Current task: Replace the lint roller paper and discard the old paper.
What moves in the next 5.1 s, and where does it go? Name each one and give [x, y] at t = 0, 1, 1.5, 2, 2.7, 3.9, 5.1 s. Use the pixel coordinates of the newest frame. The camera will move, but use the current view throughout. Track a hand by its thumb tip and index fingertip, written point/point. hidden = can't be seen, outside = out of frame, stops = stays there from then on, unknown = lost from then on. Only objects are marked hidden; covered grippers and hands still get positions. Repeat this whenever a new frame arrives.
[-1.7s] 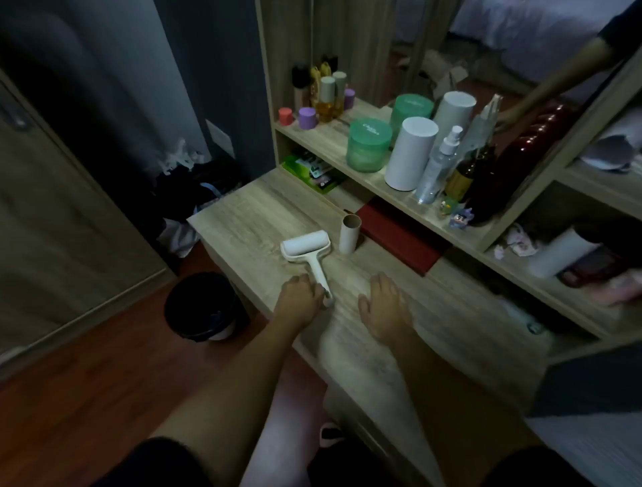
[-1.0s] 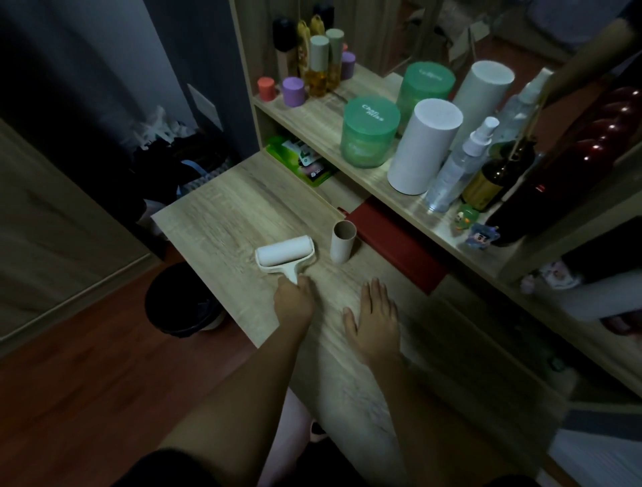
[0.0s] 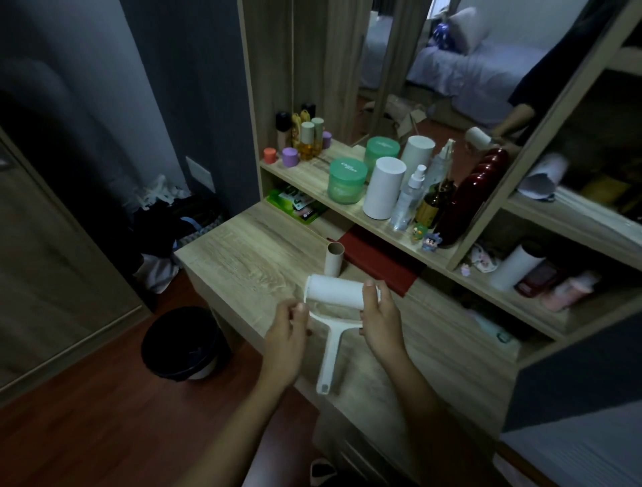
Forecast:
white lint roller handle: [336, 328] [347, 319] [337, 332] [356, 313] [367, 289] [367, 337] [366, 331]
old white lint paper roll: [339, 291] [345, 271] [336, 281] [340, 269] [337, 253] [324, 263] [296, 293]
round white end cap: hidden hidden hidden hidden [370, 244] [349, 255] [342, 296]
left hand: [304, 298]/[308, 295] [319, 272]/[309, 243] [309, 272]/[305, 244] [323, 268]/[313, 252] [321, 254]/[312, 247] [310, 266]/[301, 261] [283, 296]/[271, 291]
right hand: [364, 280]/[358, 287] [380, 256]/[367, 267] [365, 267]/[356, 280] [379, 254]/[364, 250] [377, 242]/[363, 233] [367, 303]/[364, 301] [341, 303]/[340, 278]

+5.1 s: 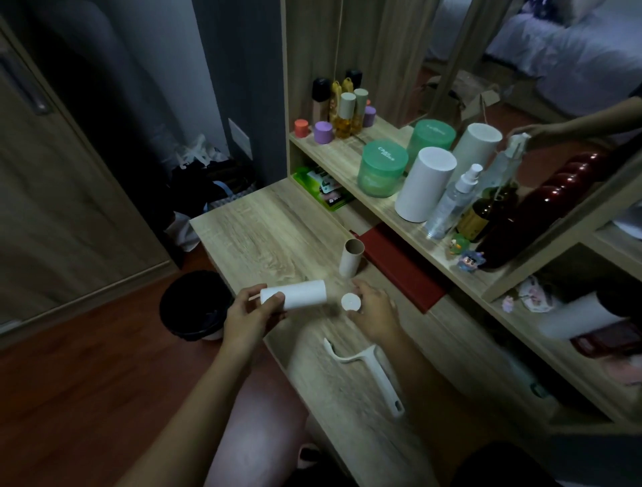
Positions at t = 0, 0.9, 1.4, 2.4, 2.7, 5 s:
old white lint paper roll: [294, 295] [350, 285] [360, 272] [349, 242] [262, 217] [213, 316]
round white end cap: hidden [317, 286] [311, 271] [321, 315] stops
left hand: [279, 296]/[270, 286] [329, 285]/[326, 272] [313, 261]/[312, 255] [302, 286]/[287, 261] [205, 241]/[191, 226] [106, 196]/[109, 192]
right hand: [348, 309]/[353, 281] [372, 271]/[362, 273] [370, 268]/[372, 271] [346, 239]/[351, 226] [230, 210]/[238, 200] [132, 197]/[153, 185]

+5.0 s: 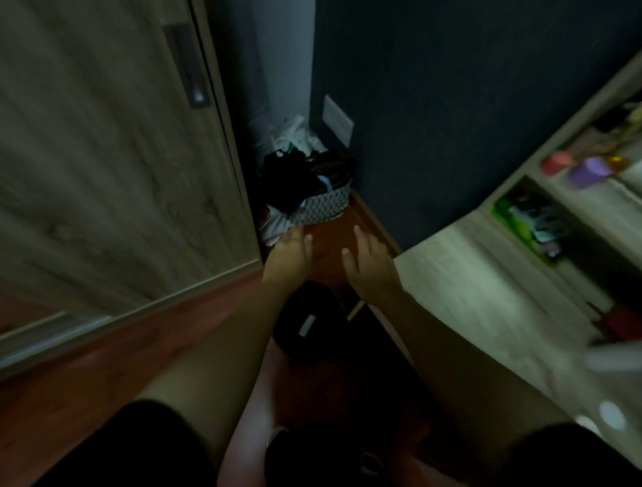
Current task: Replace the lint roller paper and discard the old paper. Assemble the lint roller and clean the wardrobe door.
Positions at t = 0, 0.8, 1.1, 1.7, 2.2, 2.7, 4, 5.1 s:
new white lint paper roll: [614, 357] [614, 357] [617, 353] [600, 353] outside outside outside outside
round white end cap: [612, 415] [612, 415] [612, 415] [612, 415] [612, 415] [612, 415] outside outside
round white end cap: [588, 425] [588, 425] [591, 427] [599, 431] outside outside outside outside
left hand: [304, 239]/[297, 229] [595, 411]/[566, 377] [628, 443]/[600, 415] [615, 434]/[590, 400] outside outside outside outside
right hand: [346, 249]/[358, 228] outside [641, 380]/[636, 337] outside outside outside outside outside

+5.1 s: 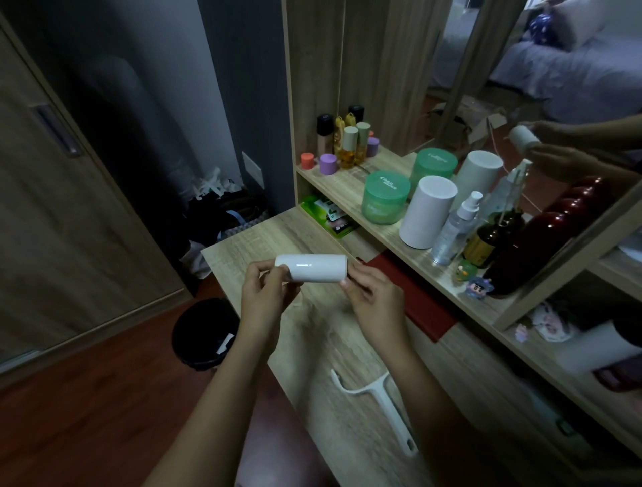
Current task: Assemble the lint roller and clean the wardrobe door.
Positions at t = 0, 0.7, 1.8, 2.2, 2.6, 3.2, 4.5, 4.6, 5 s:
white lint roller handle: [377, 389] [377, 389] [374, 322] [366, 322] [353, 316] [350, 312] [350, 321] [351, 322] [361, 311]
new white lint paper roll: [311, 268] [323, 273] [327, 306] [326, 310] [319, 300] [314, 293] [330, 291] [329, 291] [349, 269]
round white end cap: [346, 267] [350, 272] [337, 339] [332, 347] hidden hidden hidden hidden hidden
round white end cap: [277, 267] [292, 273] hidden hidden hidden hidden hidden hidden hidden
left hand: [283, 267]/[282, 264] [307, 261]/[304, 265] [320, 289]/[321, 277] [323, 295]/[325, 273] [339, 309]/[317, 264] [336, 307]/[318, 259] [336, 312]/[332, 268] [338, 314]/[333, 268] [321, 272]/[316, 230]
right hand: [344, 282]/[346, 262] [391, 326]/[398, 311] [371, 279]/[366, 298] [363, 281]/[358, 298] [354, 273]/[353, 291] [357, 266]/[353, 278] [352, 293]/[345, 292] [353, 294]/[344, 295] [370, 306]/[354, 324]

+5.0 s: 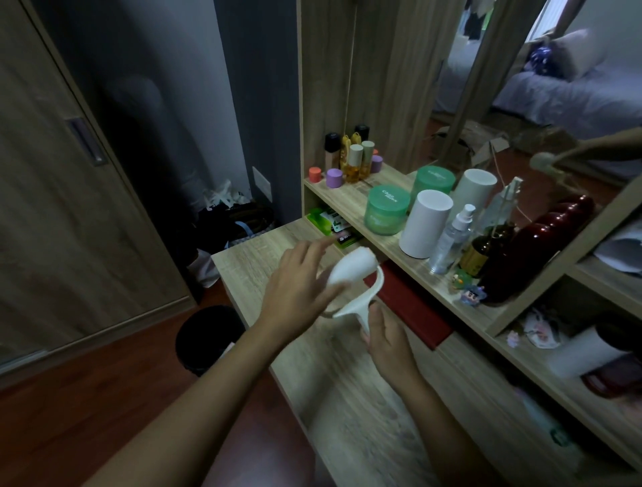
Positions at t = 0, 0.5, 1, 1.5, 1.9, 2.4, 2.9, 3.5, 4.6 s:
white lint roller handle: [360, 306] [367, 292] [326, 280] [159, 238] [89, 193] [110, 131] [111, 113] [18, 117] outside
new white lint paper roll: [350, 270] [347, 257] [314, 247] [141, 210] [71, 167] [101, 112] [103, 95] [6, 98] outside
wooden sliding wardrobe door: [75, 196] [75, 196] [75, 196] [75, 196] [75, 196] [75, 196] outside outside outside
left hand: [325, 270]/[321, 233] [291, 236]/[292, 221] [282, 273]/[282, 245] [68, 240]/[69, 222] [21, 215]/[23, 206] [74, 163]/[74, 161] [76, 156]/[79, 158] outside outside
right hand: [369, 304]/[354, 321] [378, 291]/[364, 307] [322, 279]/[312, 292] [145, 245]/[153, 254] [74, 198]/[86, 205] [100, 132]/[109, 138] [103, 115]/[108, 123] [8, 121]/[15, 127] outside

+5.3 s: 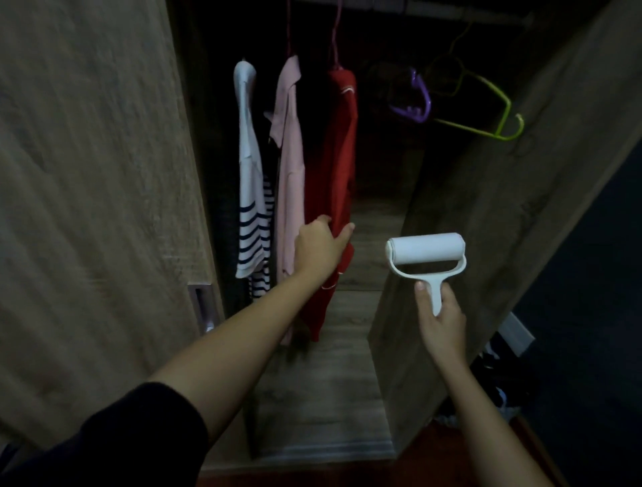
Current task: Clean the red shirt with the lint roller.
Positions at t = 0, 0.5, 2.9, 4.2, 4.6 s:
white lint roller handle: [434, 280] [389, 243] [296, 200] [294, 302] [330, 152]
new white lint paper roll: [426, 248] [379, 216] [281, 185] [282, 292] [318, 138]
red polo shirt: [331, 196] [299, 205] [280, 158] [275, 184] [273, 185]
left hand: [348, 221]/[331, 219] [230, 198]/[232, 206] [180, 170]/[179, 194] stops
right hand: [422, 285]/[420, 293] [375, 248]/[377, 248] [299, 198]/[298, 204] [305, 253]/[302, 256] [333, 154]/[325, 163]

